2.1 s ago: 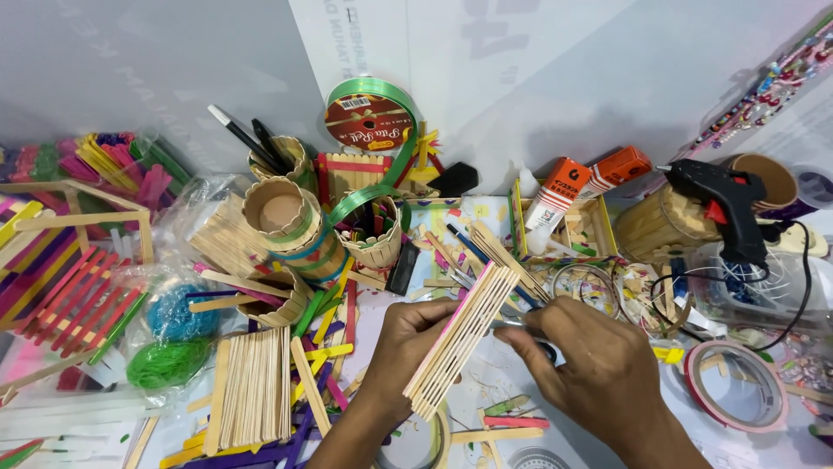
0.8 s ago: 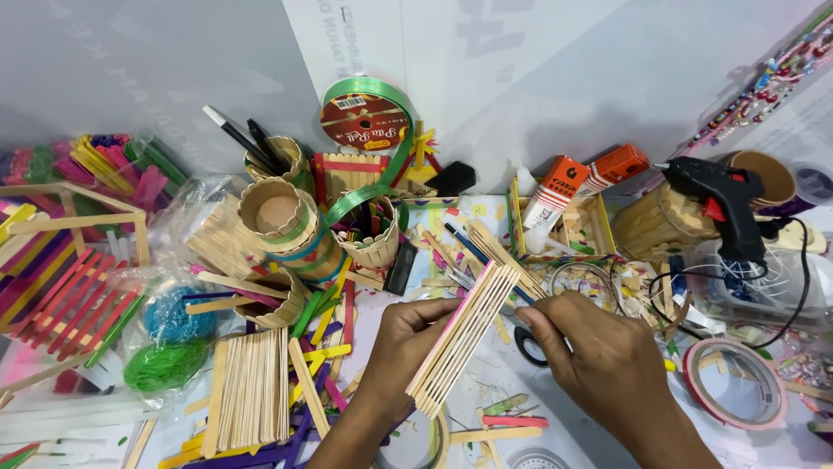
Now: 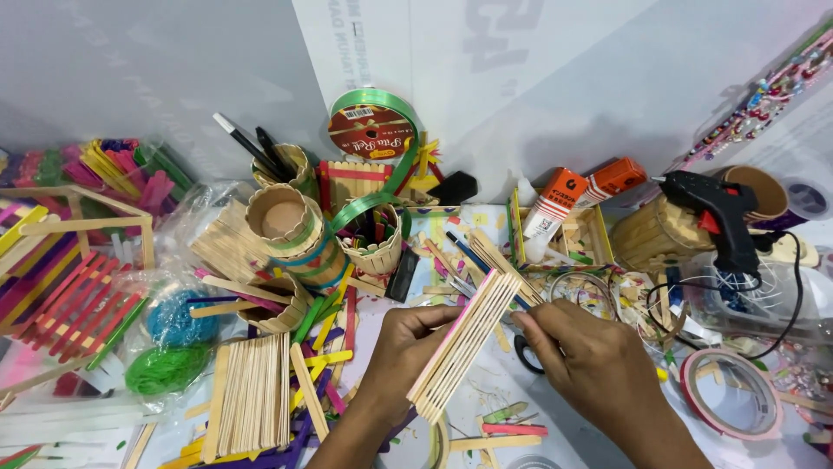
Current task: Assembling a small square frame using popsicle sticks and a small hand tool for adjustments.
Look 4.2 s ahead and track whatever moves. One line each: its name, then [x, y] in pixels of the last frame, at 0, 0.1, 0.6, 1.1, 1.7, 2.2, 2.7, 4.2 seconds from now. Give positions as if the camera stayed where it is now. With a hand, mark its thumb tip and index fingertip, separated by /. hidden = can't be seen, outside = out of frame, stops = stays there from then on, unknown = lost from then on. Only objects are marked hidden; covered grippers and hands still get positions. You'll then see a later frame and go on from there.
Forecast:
rectangular popsicle stick frame: [463, 345] [464, 350] [434, 322] [450, 347] [499, 269] [469, 287] [514, 263] [475, 305]
clear and yellow craft knife: [518, 319] [520, 323] [529, 324] [558, 342] [575, 335] [559, 325] [590, 328] [583, 320]
left hand: [468, 323]/[481, 310] [468, 324]/[485, 314] [455, 316]/[476, 313] [483, 344]/[505, 357] [465, 314]/[462, 316] [483, 317]/[427, 256] [440, 298]/[407, 250] [421, 286]/[408, 268]
right hand: [522, 324]/[539, 335] [525, 327]/[554, 354] [537, 321]/[529, 334] [519, 343]/[509, 328] [554, 303]/[562, 297] [508, 330]/[519, 321] [561, 299]/[571, 294] [529, 336]/[540, 324]

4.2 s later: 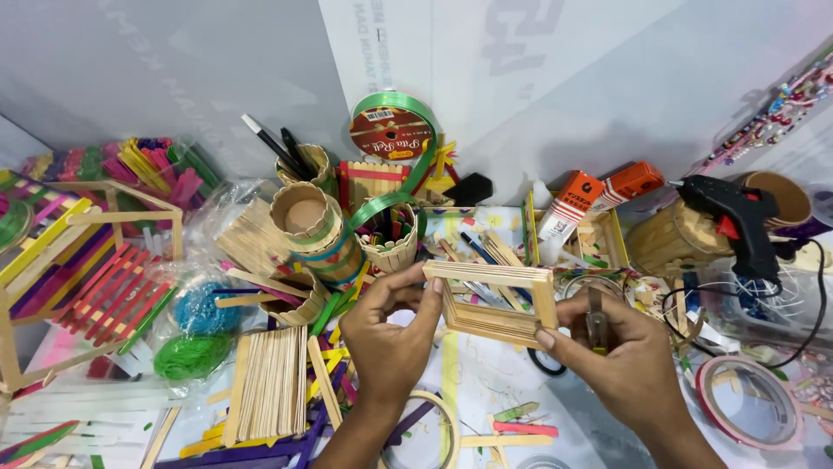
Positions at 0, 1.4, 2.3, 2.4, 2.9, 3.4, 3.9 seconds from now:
rectangular popsicle stick frame: [489, 304] [494, 284] [409, 242] [410, 242] [391, 245] stops
clear and yellow craft knife: [597, 323] [602, 306] [486, 373] [498, 369] [510, 373] stops
left hand: [437, 283]/[425, 265] [453, 294]/[429, 251] [352, 259]/[332, 231] [350, 259]/[334, 231] [331, 262]/[315, 236] [334, 262]/[317, 238] [328, 261]/[310, 235]
right hand: [542, 336]/[553, 324] [555, 316]/[558, 296] [484, 379]/[476, 354] [503, 353]/[497, 333] [535, 292]/[549, 299] [500, 303]/[520, 305] [516, 294]/[519, 300]

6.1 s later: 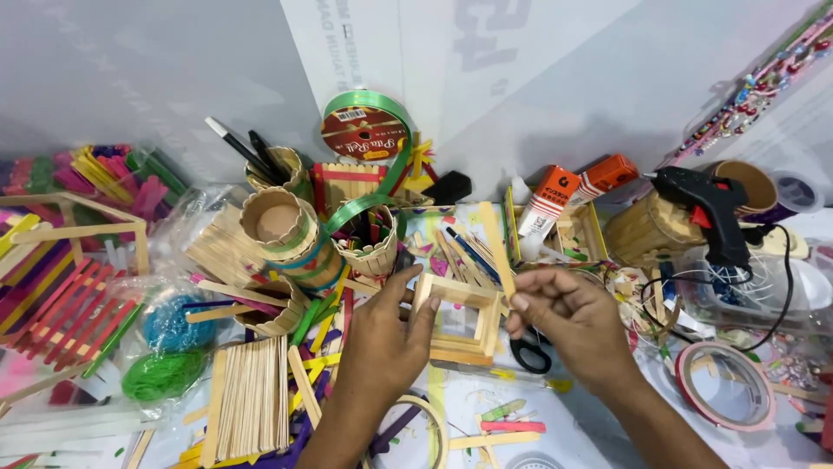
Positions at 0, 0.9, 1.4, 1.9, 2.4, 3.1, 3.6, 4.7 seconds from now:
plain wooden popsicle stick: [498, 254] [456, 319] [437, 309] [429, 304] [432, 307] [435, 307] [451, 317] [447, 309]
plain wooden popsicle stick: hidden hidden hidden [505, 267] [505, 267] [506, 267] [516, 251] [483, 297]
left hand: [434, 301]/[422, 266] [460, 308]/[444, 323] [420, 289]/[424, 291] [410, 284]/[406, 272] [420, 287]/[414, 279] [425, 287]/[427, 290] [443, 298]/[440, 300] [423, 290]/[423, 285]
right hand: [517, 304]/[511, 290] [475, 344]/[467, 351] [496, 320]/[487, 310] [531, 291]/[524, 280] [538, 293]/[524, 279] [544, 288]/[531, 275] [542, 288]/[534, 270] [514, 324]/[499, 313]

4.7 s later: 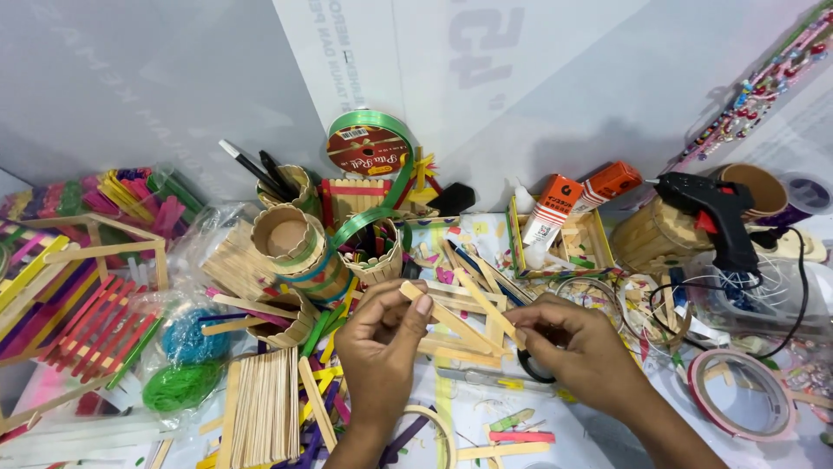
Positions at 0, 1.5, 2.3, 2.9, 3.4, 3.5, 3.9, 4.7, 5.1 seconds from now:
plain wooden popsicle stick: [450, 319] [486, 338] [494, 328] [478, 298] [476, 304] [476, 307] [488, 302] [417, 311] [432, 302]
plain wooden popsicle stick: [488, 306] [474, 328] [523, 303] [527, 261] [499, 279] stops
left hand: [425, 301]/[426, 295] [466, 316]/[460, 308] [471, 324]/[462, 308] [421, 296]/[417, 283] [429, 296]/[423, 285] [428, 295]/[424, 284] [451, 307]/[447, 289] [404, 289]/[424, 287] [435, 303]/[444, 278]
right hand: [519, 333]/[504, 322] [495, 343]/[481, 338] [511, 324]/[515, 334] [532, 285]/[534, 281] [513, 310]/[504, 291] [520, 315]/[511, 309] [522, 319]/[515, 315] [534, 320]/[522, 306] [548, 366]/[534, 330]

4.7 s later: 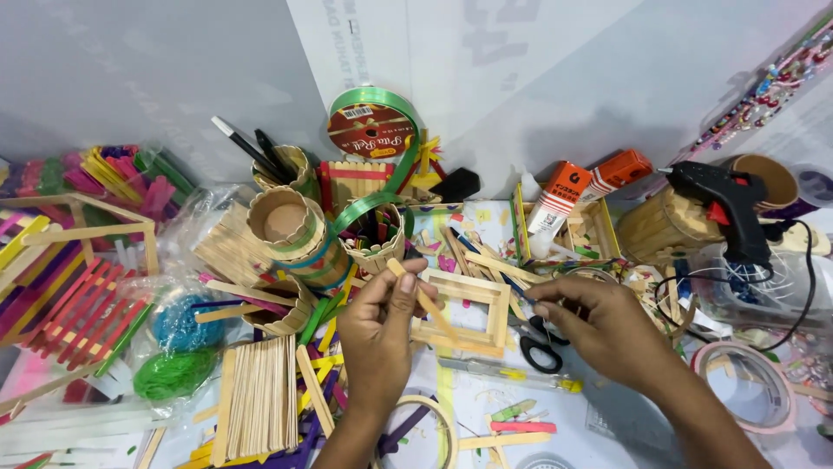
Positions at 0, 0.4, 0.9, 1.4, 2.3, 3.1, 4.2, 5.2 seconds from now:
plain wooden popsicle stick: [423, 301] [438, 291] [461, 314] [449, 308] [467, 314] [468, 314] [425, 325] [492, 291]
black-handled scissors: [527, 331] [528, 333] [532, 320] [592, 280] [513, 332] [513, 333] [546, 306] [534, 293]
left hand: [410, 278]/[430, 276] [442, 292]/[451, 267] [458, 323]/[460, 325] [447, 318]/[448, 311] [468, 320]/[480, 321] [470, 321]/[482, 323] [429, 288]/[428, 268] [435, 290]/[428, 283]
right hand: [540, 311]/[527, 296] [551, 357]/[538, 320] [553, 343]/[541, 310] [643, 299]/[600, 253] [539, 363]/[511, 328] [540, 366]/[513, 327] [561, 339]/[550, 305] [539, 321]/[533, 306]

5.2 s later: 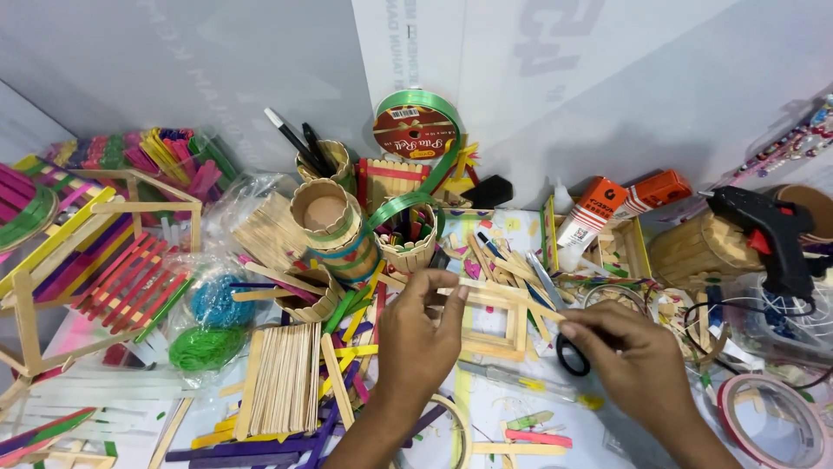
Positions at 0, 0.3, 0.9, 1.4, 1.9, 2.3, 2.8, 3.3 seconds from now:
rectangular popsicle stick frame: [484, 319] [483, 319] [506, 328] [494, 340] [507, 343] [506, 348] stops
plain wooden popsicle stick: [518, 298] [535, 304] [530, 306] [541, 304] [525, 313] stops
left hand: [464, 291]/[457, 284] [454, 300]/[440, 277] [466, 309]/[462, 275] [488, 308]/[477, 263] [478, 302]/[487, 292] [482, 305]/[494, 296] [489, 313]/[494, 301] [481, 305]/[489, 293]
right hand: [564, 332]/[559, 317] [569, 327]/[563, 317] [565, 328]/[558, 320] [581, 324]/[574, 310] [563, 332]/[559, 320] [558, 331]/[564, 329] [559, 333]/[570, 332] [559, 338]/[563, 314]

